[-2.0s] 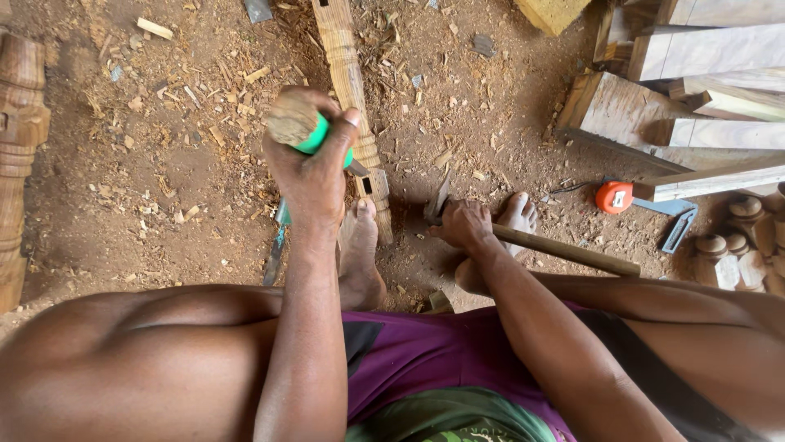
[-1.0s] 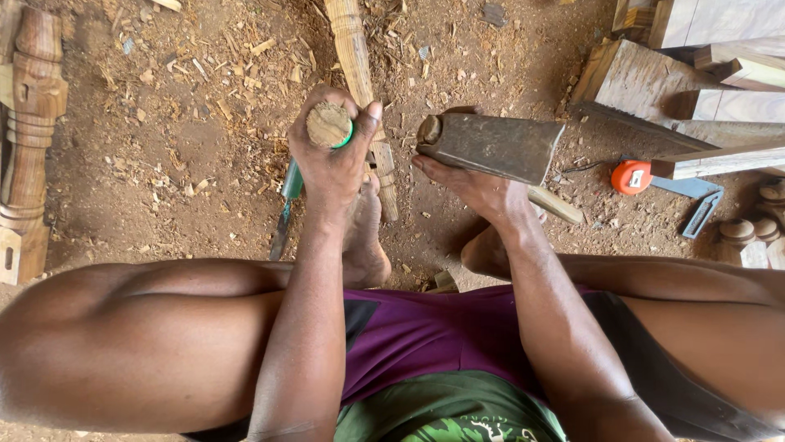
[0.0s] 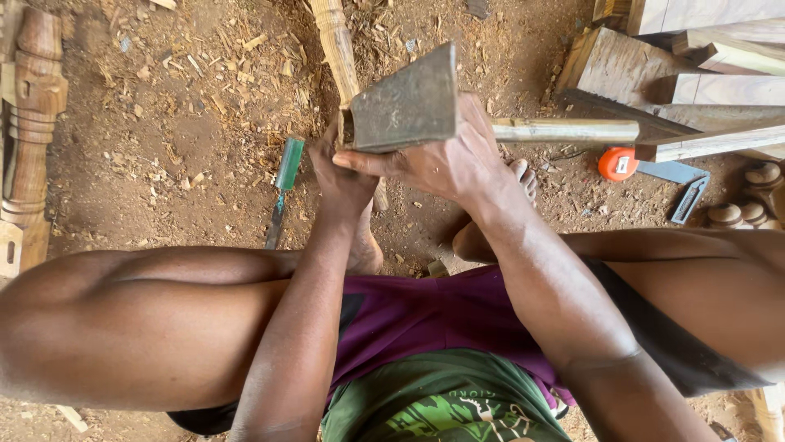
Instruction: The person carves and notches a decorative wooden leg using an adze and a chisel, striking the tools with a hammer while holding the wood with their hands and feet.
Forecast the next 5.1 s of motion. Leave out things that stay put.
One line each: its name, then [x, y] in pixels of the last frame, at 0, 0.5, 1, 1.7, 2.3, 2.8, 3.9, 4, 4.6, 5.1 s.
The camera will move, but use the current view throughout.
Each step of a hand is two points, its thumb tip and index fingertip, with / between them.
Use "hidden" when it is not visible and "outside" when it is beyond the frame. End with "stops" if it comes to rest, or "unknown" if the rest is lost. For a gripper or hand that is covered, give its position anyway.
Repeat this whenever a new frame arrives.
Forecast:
adze with wooden handle: [448, 123] [455, 132] [499, 127] [519, 103] [521, 106] [524, 106] [518, 120] [514, 117] [504, 140] [435, 134]
chisel with bright green handle: hidden hidden [319, 70] [271, 115] stops
chisel with dark green handle: [282, 190] [282, 190] [282, 190] [282, 190] [278, 151] [275, 125] [386, 128] [392, 132] [418, 166] hidden
left hand: [389, 138]/[370, 120] [379, 137]/[364, 123] [347, 59]/[329, 56] [391, 156]/[352, 135] [321, 127]/[314, 132] [287, 129]/[262, 115] [404, 78]/[382, 71] [403, 80]/[381, 63] [388, 116]/[388, 113] [383, 121]/[381, 102]
right hand: [351, 174]/[397, 131] [344, 174]/[366, 126] [420, 152]/[437, 83] [444, 107]/[467, 59] [448, 110]/[469, 62] [453, 107]/[471, 59] [436, 120]/[457, 76] [436, 126]/[455, 82] [409, 154]/[437, 104] [343, 165]/[364, 105]

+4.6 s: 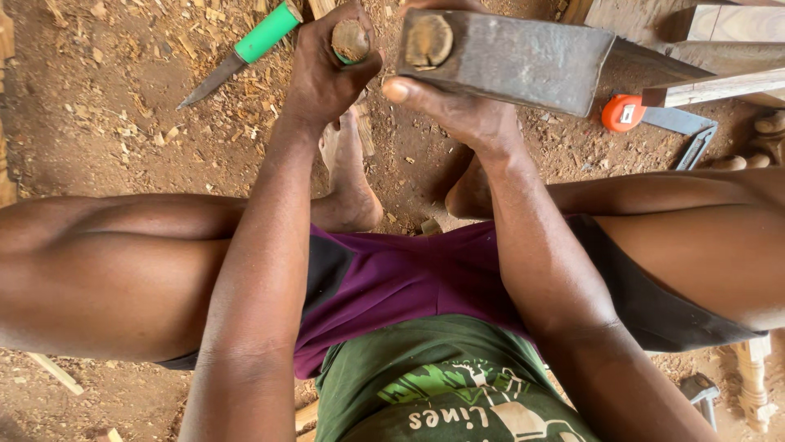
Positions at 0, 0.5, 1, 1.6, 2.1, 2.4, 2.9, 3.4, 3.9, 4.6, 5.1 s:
adze with wooden handle: [503, 61] [422, 73] [397, 59] [412, 52] [393, 13] outside outside outside outside outside [363, 21]
chisel with dark green handle: [350, 45] hidden hidden [313, 56] [302, 41] hidden hidden hidden hidden hidden hidden
left hand: [372, 49]/[372, 45] [370, 58]/[366, 35] [362, 63]/[353, 35] [374, 69]/[354, 40] [377, 73]/[347, 20] [372, 53]/[358, 43] [358, 57]/[346, 49] [373, 67]/[353, 46] [371, 68]/[356, 44] [367, 80]/[349, 65] [368, 85]/[357, 65]
right hand: [391, 86]/[422, 22] [319, 105]/[338, 30] [321, 98]/[339, 34] [334, 110]/[361, 50] [318, 106]/[340, 28] [320, 105]/[343, 34] [309, 104]/[337, 37] [308, 107]/[333, 29] [310, 107]/[330, 29] [341, 98]/[317, 66] [323, 121]/[339, 55]

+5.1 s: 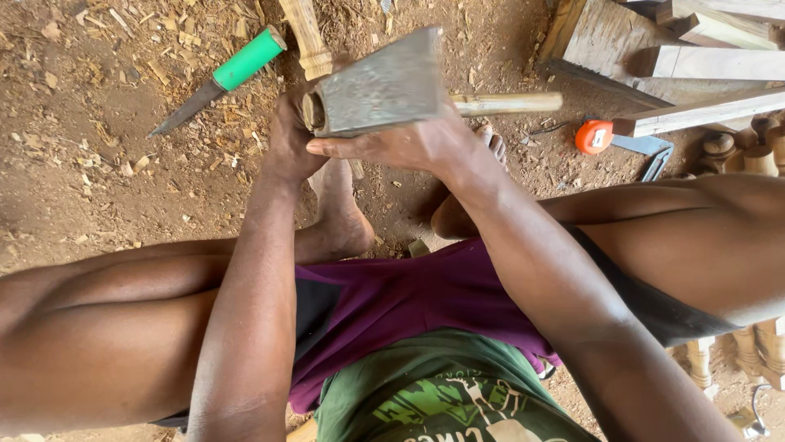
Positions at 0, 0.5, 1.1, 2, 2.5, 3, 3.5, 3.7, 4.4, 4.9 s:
turned wooden leg with mortises: [302, 22] [302, 22] [302, 22] [302, 22] [302, 22] outside hidden hidden hidden hidden
adze with wooden handle: [399, 93] [429, 87] [420, 93] [441, 115] [480, 177] [493, 189] stops
chisel with dark green handle: hidden [321, 95] [290, 104] [200, 124] [265, 146] [320, 182] stops
left hand: [352, 114]/[341, 95] [331, 90]/[328, 82] [326, 95]/[318, 99] [263, 43]/[247, 50] [282, 134]/[249, 108] [279, 89]/[254, 73] unknown
right hand: [315, 154]/[330, 91] [328, 148]/[349, 73] [334, 143]/[352, 99] [370, 126]/[390, 110] [361, 127]/[381, 114] [357, 157]/[364, 148] [339, 209]/[374, 128] [375, 323]/[389, 226] [368, 316]/[436, 233] [379, 306]/[422, 210]

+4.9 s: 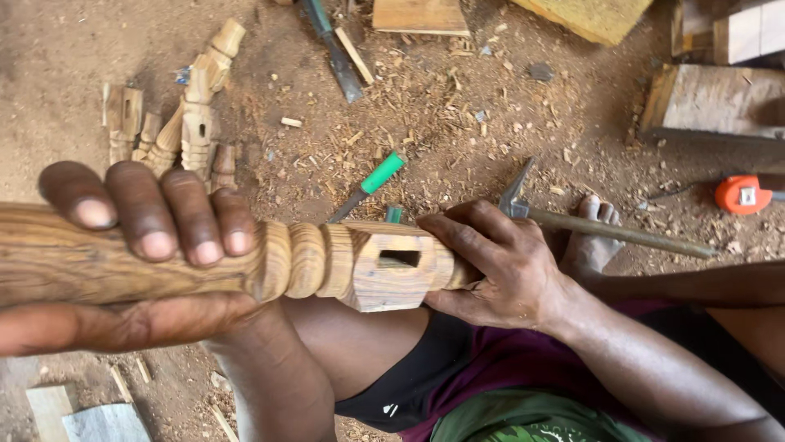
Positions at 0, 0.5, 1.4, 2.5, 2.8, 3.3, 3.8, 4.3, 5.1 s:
turned wooden leg with mortises: [92, 255] [98, 326] [181, 197] [166, 194] [173, 195] [201, 197] [205, 326] [211, 339] [228, 377]
left hand: outside/[123, 252] [56, 389]/[111, 298] [124, 319]/[131, 175] [97, 218]/[123, 153] [94, 211]/[126, 154] [157, 231]/[162, 142] [263, 405]/[210, 259] [139, 330]/[162, 313] [189, 426]/[199, 380]
right hand: [425, 283]/[430, 216] [422, 290]/[433, 223] [455, 307]/[429, 267] [437, 308]/[417, 275] [441, 306]/[414, 262] [447, 298]/[421, 267] [459, 307]/[410, 270] [484, 312]/[426, 266] [438, 263]/[433, 216]

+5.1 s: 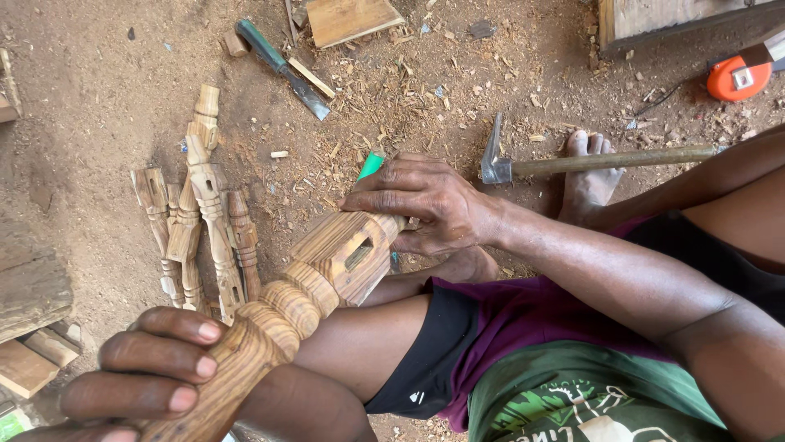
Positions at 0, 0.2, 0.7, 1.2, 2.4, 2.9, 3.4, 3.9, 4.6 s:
turned wooden leg with mortises: [208, 399] [226, 388] [198, 384] [138, 397] [60, 379] [81, 265] [80, 274] [79, 274] [230, 236]
left hand: outside/[132, 412] outside/[142, 417] [159, 430]/[107, 387] [151, 432]/[76, 382] outside/[47, 357] [27, 332]/[40, 240] [36, 327]/[37, 246] [60, 322]/[51, 248] [225, 293]/[191, 215]
right hand: [381, 246]/[349, 206] [385, 244]/[350, 201] [389, 253]/[348, 202] [388, 263]/[348, 209] [356, 258]/[345, 218] [386, 256]/[377, 243] [375, 274]/[365, 248] [383, 270]/[363, 232] [427, 158]/[419, 23]

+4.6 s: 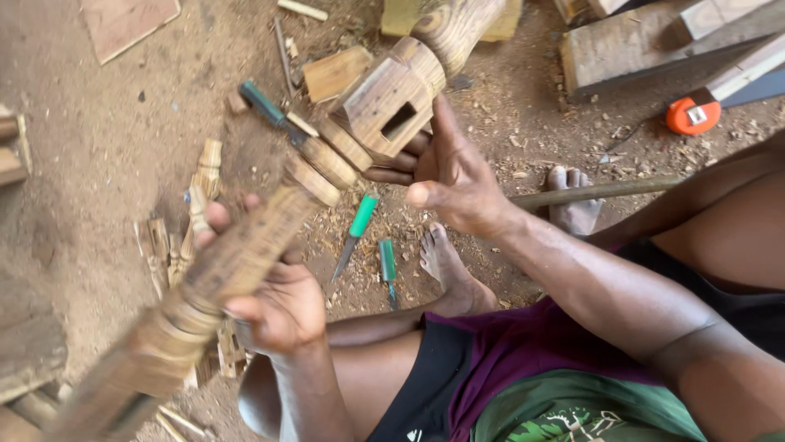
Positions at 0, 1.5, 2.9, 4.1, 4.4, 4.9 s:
turned wooden leg with mortises: [245, 252] [393, 253] [374, 253] [395, 240] [373, 256] [360, 249]
left hand: [235, 306]/[207, 235] [210, 249]/[115, 246] [463, 347]/[455, 291] [478, 318]/[469, 279] [464, 364]/[445, 305] [458, 327]/[449, 293]
right hand: [421, 186]/[413, 80] [367, 279]/[353, 220] [366, 240]/[360, 204] [401, 211]/[365, 212] [382, 219]/[358, 209] [360, 235]/[357, 207]

